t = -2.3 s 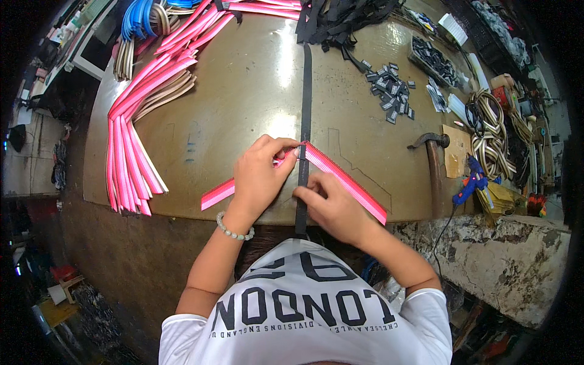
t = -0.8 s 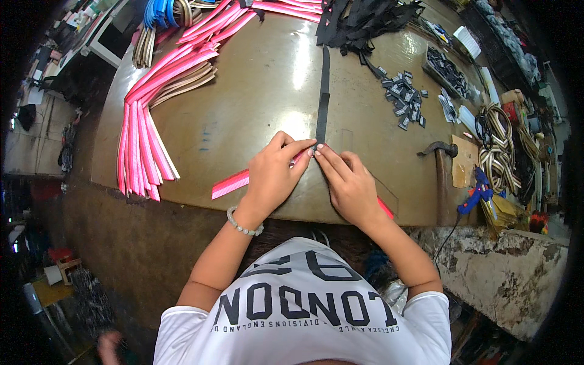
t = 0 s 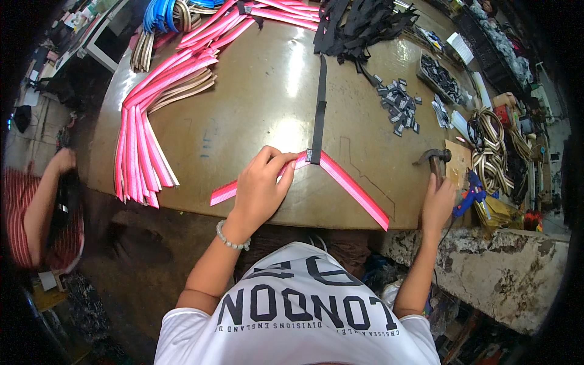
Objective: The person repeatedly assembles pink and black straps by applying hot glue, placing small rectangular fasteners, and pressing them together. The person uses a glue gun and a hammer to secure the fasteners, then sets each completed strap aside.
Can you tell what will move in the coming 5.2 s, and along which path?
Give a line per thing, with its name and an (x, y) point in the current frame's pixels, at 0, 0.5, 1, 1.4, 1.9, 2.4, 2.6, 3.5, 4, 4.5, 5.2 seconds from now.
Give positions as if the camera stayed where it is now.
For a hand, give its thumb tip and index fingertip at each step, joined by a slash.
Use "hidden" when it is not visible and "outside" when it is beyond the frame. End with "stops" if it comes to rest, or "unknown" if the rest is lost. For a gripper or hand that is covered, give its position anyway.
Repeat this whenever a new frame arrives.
pink V-shaped strap: (321, 157) (322, 157) (328, 156) (311, 147) (344, 190) (326, 160) (317, 156) (322, 162) (320, 159) stops
black webbing strip: (319, 123) (319, 120) (323, 120) (347, 125) (348, 145) (322, 166) (320, 169) (319, 169) (321, 172) (328, 147) (328, 147)
claw hammer: (436, 173) (360, 166) (431, 167) (428, 171) stops
blue glue gun: (474, 192) (474, 192) (474, 192) (474, 192) (474, 192) (474, 192) (474, 192) (474, 192) (474, 192) (410, 147) (365, 180)
left hand: (293, 164)/(295, 157) (291, 166)/(291, 155) (309, 169)/(297, 164) (330, 184)/(329, 186) (329, 176)/(325, 174) (311, 159)/(309, 151) (309, 159)/(308, 152) (305, 163)/(316, 151) (309, 156)/(312, 147) (304, 174)/(306, 166) (306, 172)/(308, 165)
right hand: (431, 172)/(440, 175) (342, 178)/(349, 173) (427, 167)/(435, 166) (325, 149)/(326, 159) (333, 177)/(334, 185) (329, 162)/(326, 134) (328, 157)/(322, 141) (318, 189)/(318, 180) (446, 199)/(455, 213) (405, 160)/(413, 149) (356, 195)/(366, 174)

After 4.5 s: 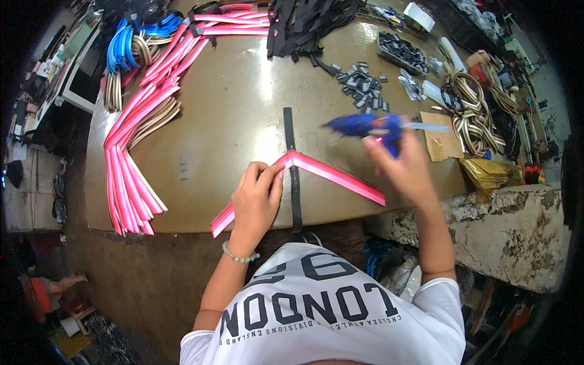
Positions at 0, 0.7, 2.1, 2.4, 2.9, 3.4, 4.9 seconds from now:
blue glue gun: (376, 128) (335, 171) (457, 156) stops
small rectangular label: hidden hidden (317, 175) (315, 176) (316, 170) (304, 173) (298, 156)
left hand: (279, 177)/(280, 169) (280, 174)/(281, 167) (310, 172)/(317, 162) (315, 172)/(323, 166) (305, 173)/(305, 170) (297, 178)/(294, 177) (284, 167)/(278, 161)
right hand: (374, 142)/(384, 129) (330, 187)/(339, 164) (323, 173)/(311, 159) (328, 164)/(324, 142) (320, 176)/(315, 166) (313, 177)/(309, 172) (300, 163)/(311, 164)

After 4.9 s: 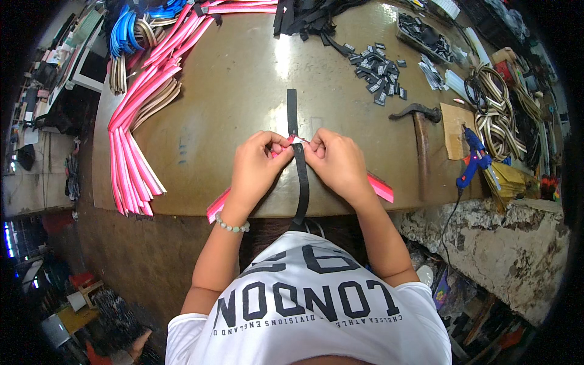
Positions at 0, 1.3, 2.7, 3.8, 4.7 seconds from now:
pink V-shaped strap: (294, 141) (275, 159) (286, 175) hidden hidden
black webbing strip: (299, 155) (284, 107) (307, 117) hidden hidden
claw hammer: (422, 141) (416, 142) (424, 148) (423, 157) (423, 157)
small rectangular label: (302, 141) (296, 159) (304, 180) hidden hidden
left hand: (288, 152)/(282, 145) (260, 150)/(263, 138) (274, 172)/(272, 163) (252, 58)/(243, 66) (244, 83)/(239, 84)
right hand: (305, 149)/(317, 150) (403, 153)/(407, 158) (421, 155)/(433, 158) (372, 248)/(377, 250) (363, 244)/(364, 239)

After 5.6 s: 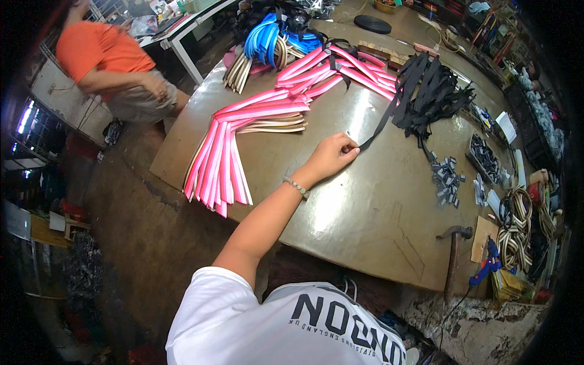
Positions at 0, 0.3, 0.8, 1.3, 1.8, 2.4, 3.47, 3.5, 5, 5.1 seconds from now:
blue glue gun: (489, 263) (489, 263) (489, 263) (489, 263) (489, 263) (489, 263) (495, 260) (495, 258) (504, 230) (503, 239)
black webbing strip: (388, 114) (389, 113) (385, 122) (384, 123) (389, 132) (384, 192) stops
left hand: (358, 153)/(354, 152) (358, 152)/(354, 150) (351, 151)/(350, 146) (348, 149)/(344, 145) (364, 159)/(358, 162) (353, 256)/(348, 254) (351, 254)/(362, 234) (352, 254)/(362, 234) (284, 181)/(281, 171) (221, 134)/(215, 130)
right hand: (386, 301)/(387, 296) (386, 302)/(387, 297) (382, 311)/(382, 305) (376, 311)/(376, 305) (396, 216)/(380, 219) (400, 135)/(397, 131) (493, 267)/(498, 273) (493, 262)/(499, 268) (496, 230)/(498, 233) (498, 238)/(497, 245)

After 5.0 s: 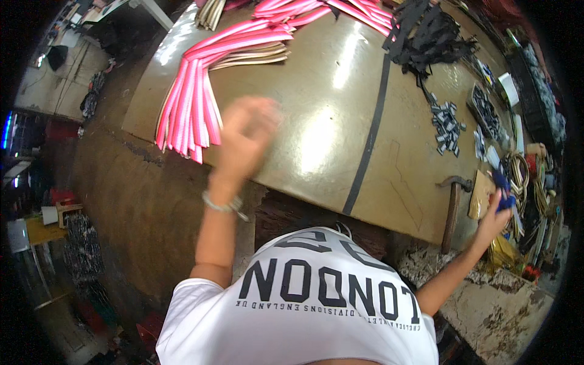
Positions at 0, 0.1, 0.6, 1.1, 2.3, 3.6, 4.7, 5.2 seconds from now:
blue glue gun: (503, 192) (500, 201) (496, 208) (496, 208) (496, 208) (405, 177) (494, 222) (494, 222)
pink V-shaped strap: hidden hidden (178, 44) (394, 135) (365, 144) (367, 144) (366, 144) (368, 163)
left hand: (264, 116)/(260, 104) (191, 73)/(185, 70) (188, 45)/(178, 42) (380, 135)/(375, 129) (350, 151)/(366, 146) (356, 146)/(358, 139) (352, 146)/(355, 139) (352, 170)/(357, 161)
right hand: (496, 190)/(497, 193) (496, 199)/(494, 206) (478, 201)/(476, 200) (406, 151)/(408, 144) (456, 213)/(458, 224) (397, 184)/(407, 173) (441, 121)/(444, 115) (377, 171)/(378, 164)

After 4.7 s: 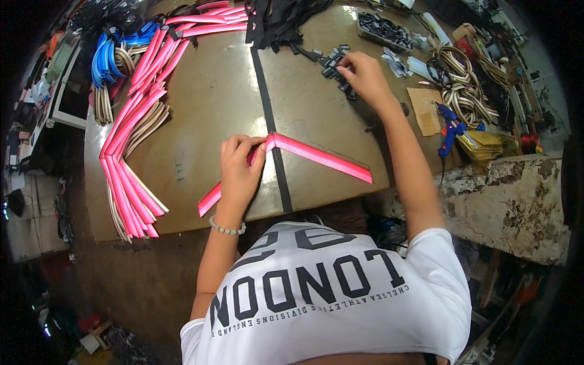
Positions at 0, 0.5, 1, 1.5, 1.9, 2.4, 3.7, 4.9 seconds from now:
claw hammer: (397, 136) (397, 136) (397, 136) (397, 136) (397, 136) (397, 136) (308, 169) (399, 124)
black webbing strip: (270, 123) (270, 123) (278, 140) (281, 139) (280, 130) (280, 126) (279, 125) (286, 118)
pink V-shaped strap: (274, 140) (283, 155) (283, 156) (282, 156) (280, 159) (285, 158) (276, 163) (294, 158)
left hand: (262, 149)/(261, 142) (274, 170)/(273, 160) (288, 209)/(290, 181) (284, 167)/(278, 161) (284, 163)/(274, 156) (286, 163)/(283, 148) (254, 166)/(249, 147) (276, 154)/(264, 146)
right hand: (339, 69)/(340, 61) (296, 157)/(296, 149) (291, 156)/(291, 148) (293, 155)/(290, 145) (279, 141)/(280, 133) (295, 129)/(291, 120) (319, 179)/(332, 170) (283, 150)/(288, 152)

